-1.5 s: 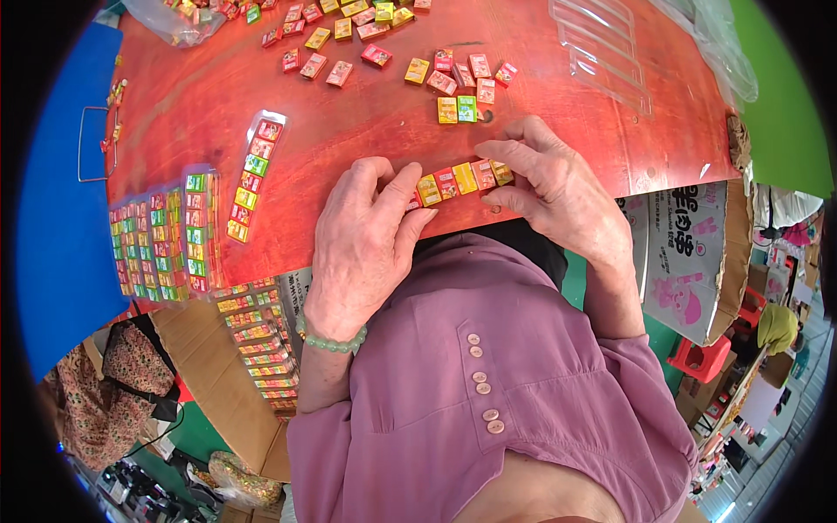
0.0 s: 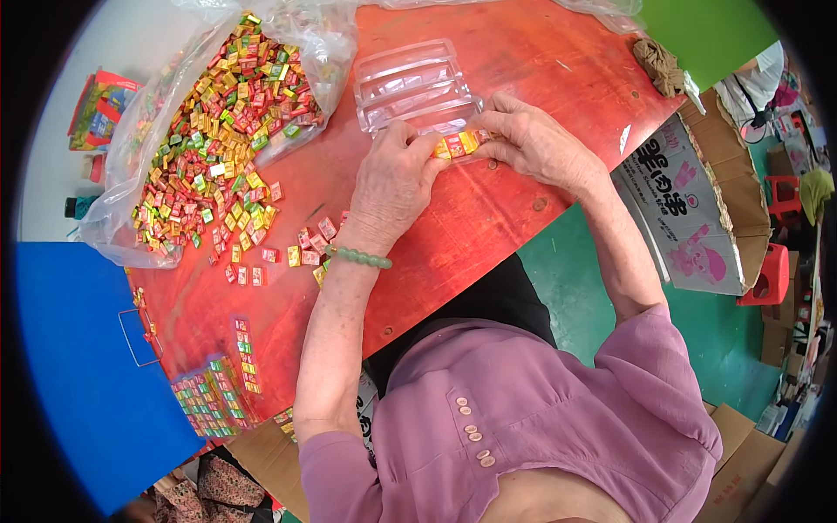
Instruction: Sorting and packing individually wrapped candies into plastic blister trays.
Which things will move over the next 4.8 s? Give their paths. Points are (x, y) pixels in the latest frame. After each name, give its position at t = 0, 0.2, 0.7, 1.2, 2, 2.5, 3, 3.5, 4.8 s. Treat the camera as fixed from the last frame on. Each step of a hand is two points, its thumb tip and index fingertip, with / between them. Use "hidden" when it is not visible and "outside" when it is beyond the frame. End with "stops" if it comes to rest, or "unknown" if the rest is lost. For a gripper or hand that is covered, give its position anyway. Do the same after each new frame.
row of red and yellow candies: (456, 145) (453, 146) (451, 146) (448, 152) (417, 291) (296, 341) (228, 380) (226, 382) (233, 394)
single clear blister tray: (438, 136) (438, 136) (451, 146) (449, 153) (414, 294) (295, 340) (227, 378) (226, 379) (234, 391)
left hand: (441, 163)/(434, 140) (440, 164)/(431, 135) (435, 197)/(417, 151) (441, 203)/(421, 158) (421, 321)/(394, 288) (313, 361)/(289, 344) (253, 397)/(231, 391) (251, 395)/(230, 393) (282, 429)/(259, 429)
right hand: (480, 152)/(468, 130) (480, 155)/(469, 130) (497, 170)/(496, 127) (501, 177)/(500, 141) (473, 283)/(458, 257) (431, 305)/(411, 282) (378, 315)/(357, 303) (354, 329)/(333, 317) (223, 362)/(222, 340)

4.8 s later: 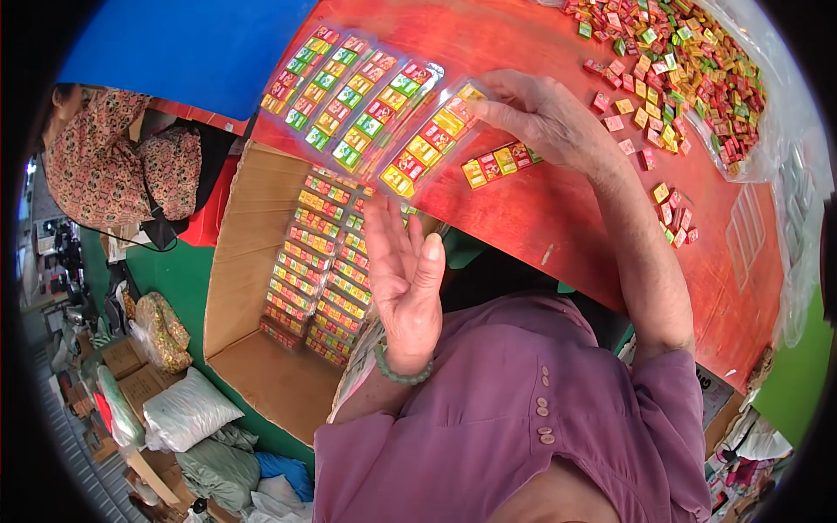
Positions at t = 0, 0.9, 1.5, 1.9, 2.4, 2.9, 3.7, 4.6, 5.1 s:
set of empty clear blister trays: (745, 235) (745, 235) (745, 235) (745, 235) (740, 226) (724, 247) (731, 265) stops
bunch of loose wrapped candies: (676, 216) (676, 216) (676, 216) (676, 216) (676, 220) (665, 237) (682, 200) stops
left hand: (436, 245)/(365, 195) (425, 220)/(354, 181) (453, 212)/(386, 155) (525, 222)/(511, 157) (656, 232)/(669, 186) (643, 246)/(661, 206) (620, 154)/(627, 111) (636, 71)/(633, 38) (649, 90)/(638, 50)
right hand: (470, 108)/(473, 89) (438, 112)/(457, 90) (500, 189)/(504, 133) (541, 227)/(555, 169) (737, 224)/(750, 212) (714, 232)/(736, 217) (653, 181)/(660, 157) (712, 118)/(724, 115) (663, 71)/(681, 67)

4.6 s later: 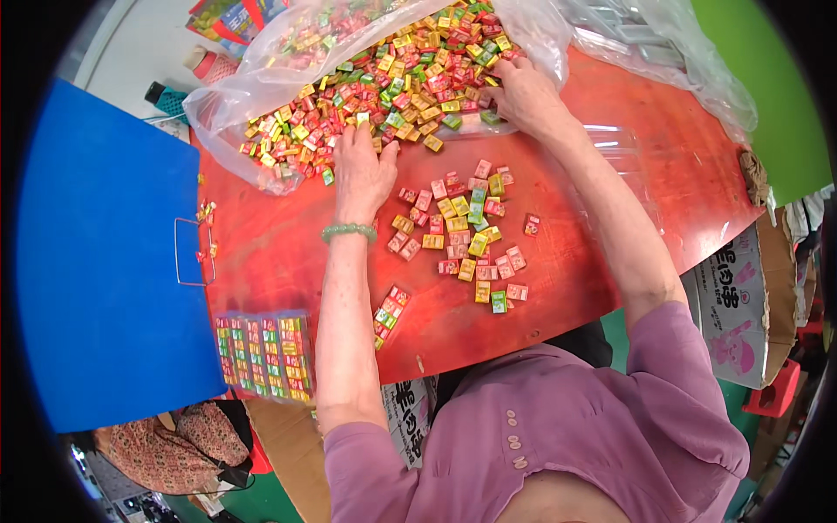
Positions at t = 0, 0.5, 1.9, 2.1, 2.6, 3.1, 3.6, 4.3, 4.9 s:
filled candy blister tray: (387, 318) (387, 318) (387, 318) (387, 318) (387, 318) (387, 318) (387, 318) (337, 334) (349, 343)
clear plastic bag of candies: (373, 81) (373, 81) (379, 79) (381, 90) (329, 194) stops
bunch of loose wrapped candies: (468, 229) (468, 229) (468, 229) (468, 229) (472, 221) (451, 260) (452, 243) (455, 235) (463, 237)
left hand: (397, 142)/(374, 118) (424, 136)/(392, 115) (428, 130)/(409, 121) (430, 132)/(411, 122) (452, 152)/(439, 131) (441, 231)/(417, 168) (434, 240)/(409, 187) (373, 312)/(338, 293) (445, 245)/(415, 207)
right hand: (483, 88)/(492, 69) (419, 107)/(431, 80) (519, 32)/(519, 31) (550, 49)/(559, 39) (483, 126)/(475, 116) (476, 212)/(460, 157) (464, 191)/(454, 148) (463, 195)/(457, 162) (487, 244)/(472, 224)

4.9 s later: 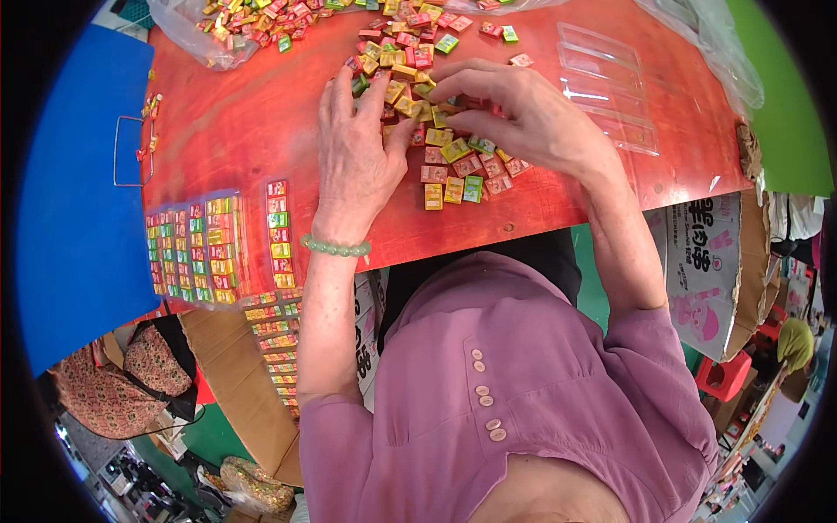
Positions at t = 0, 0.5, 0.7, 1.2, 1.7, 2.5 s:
left hand: (405, 124)/(375, 78) (443, 169)/(435, 126) (462, 200)/(459, 158) (439, 181)/(432, 140) (426, 206)/(420, 168) (423, 204)/(421, 178)
right hand: (457, 119)/(442, 95) (489, 159)/(476, 131) (495, 156)/(483, 124) (516, 189)/(512, 163) (510, 200)/(511, 175) (487, 210)/(488, 173)

